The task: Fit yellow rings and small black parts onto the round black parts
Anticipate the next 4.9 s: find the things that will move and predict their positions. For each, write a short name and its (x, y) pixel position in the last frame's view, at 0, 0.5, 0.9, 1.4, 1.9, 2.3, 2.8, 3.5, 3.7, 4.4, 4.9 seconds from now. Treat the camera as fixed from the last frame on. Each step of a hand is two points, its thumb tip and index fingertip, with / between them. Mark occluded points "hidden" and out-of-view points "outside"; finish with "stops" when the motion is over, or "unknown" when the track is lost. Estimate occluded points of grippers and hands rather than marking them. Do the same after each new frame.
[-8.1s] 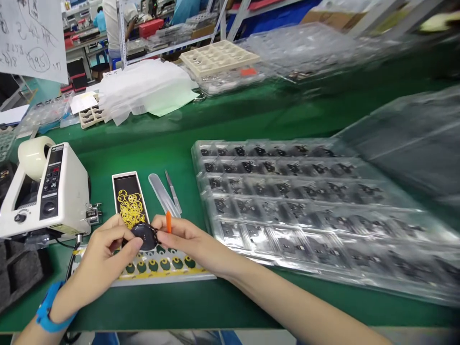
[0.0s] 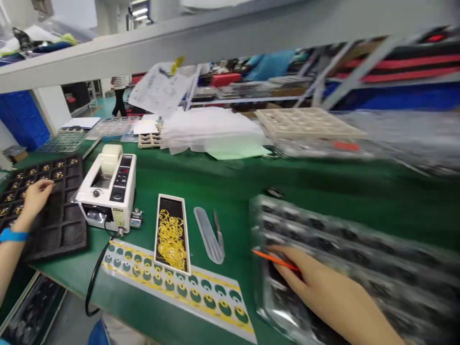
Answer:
orange plastic stick: (277, 261) (272, 259) (266, 257) (255, 254) (233, 274) (240, 284) (215, 281) (263, 257) (254, 269) (200, 258) (217, 258)
round black part: (49, 184) (58, 177) (61, 174) (177, 228) (175, 230) (176, 235) (178, 238) (174, 240) (171, 243) (180, 251) (163, 220)
left hand: (51, 184)/(52, 183) (61, 177)/(58, 177) (59, 174)/(57, 174) (181, 229)/(173, 215) (176, 230)/(176, 218) (182, 235)/(179, 223) (185, 240)/(181, 229) (189, 245)/(178, 234) (186, 249)/(179, 240) (178, 259)/(190, 239) (164, 230)/(168, 216)

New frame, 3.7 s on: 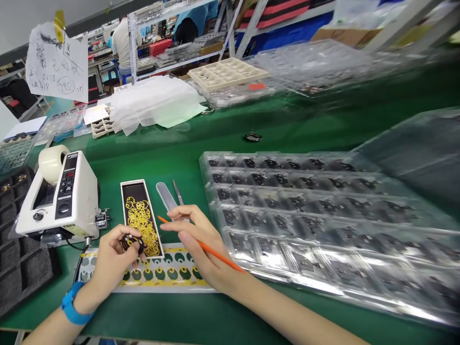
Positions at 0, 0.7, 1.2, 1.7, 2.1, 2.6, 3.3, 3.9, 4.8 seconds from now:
orange plastic stick: (201, 244) (163, 246) (176, 240) (160, 251) (258, 147) (254, 151) (177, 227) (173, 232) (144, 221)
round black part: (132, 244) (144, 247) (120, 222) (120, 226) (118, 226) (122, 229) (146, 236) (149, 238) (138, 228)
left hand: (147, 244)/(140, 237) (146, 254)/(151, 229) (126, 231)/(125, 214) (122, 221)/(118, 221) (117, 218)/(113, 219) (124, 220)/(122, 222) (146, 247)/(150, 223) (151, 249)/(152, 227) (148, 235)/(140, 220)
right hand: (182, 230)/(162, 231) (154, 236)/(151, 244) (157, 241)/(166, 251) (159, 239)/(153, 241) (269, 148)/(253, 149) (259, 151)/(244, 154) (150, 235)/(157, 242) (153, 234)/(157, 242) (142, 225)/(149, 230)

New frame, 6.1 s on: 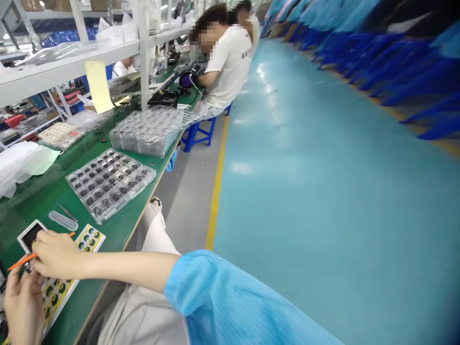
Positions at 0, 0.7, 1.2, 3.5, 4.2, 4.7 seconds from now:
orange plastic stick: (29, 257) (47, 257) (51, 259) (60, 292) (63, 258) (65, 261)
round black part: (29, 266) (38, 273) (40, 271) hidden (43, 274) (47, 274)
right hand: (31, 262)/(38, 257) (42, 264)/(47, 265) (45, 263)/(50, 263) (42, 301)/(46, 301) (48, 264)/(47, 267) (51, 267)/(51, 270)

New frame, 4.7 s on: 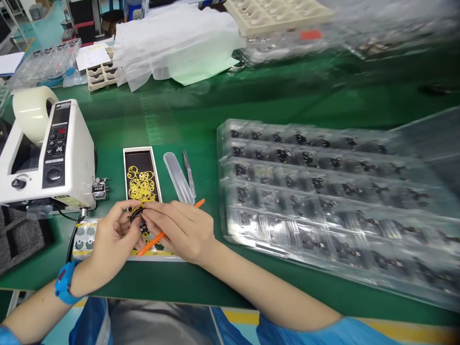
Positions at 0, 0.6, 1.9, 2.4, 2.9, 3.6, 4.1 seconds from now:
orange plastic stick: (170, 229) (168, 229) (184, 247) (173, 250) (171, 242) (178, 219) (172, 215)
round black part: (137, 215) (137, 217) (132, 221) (133, 224) (133, 221) (137, 216) (133, 215)
left hand: (146, 220)/(142, 209) (140, 221)/(143, 210) (138, 217)/(136, 213) (138, 224)/(143, 222) (139, 224)/(142, 220) (149, 219)/(143, 216) (145, 216)/(141, 208)
right hand: (147, 216)/(143, 215) (147, 216)/(143, 216) (155, 231)/(153, 220) (152, 222)/(147, 225) (150, 221)/(153, 230) (150, 212)/(162, 233) (145, 212)/(157, 234)

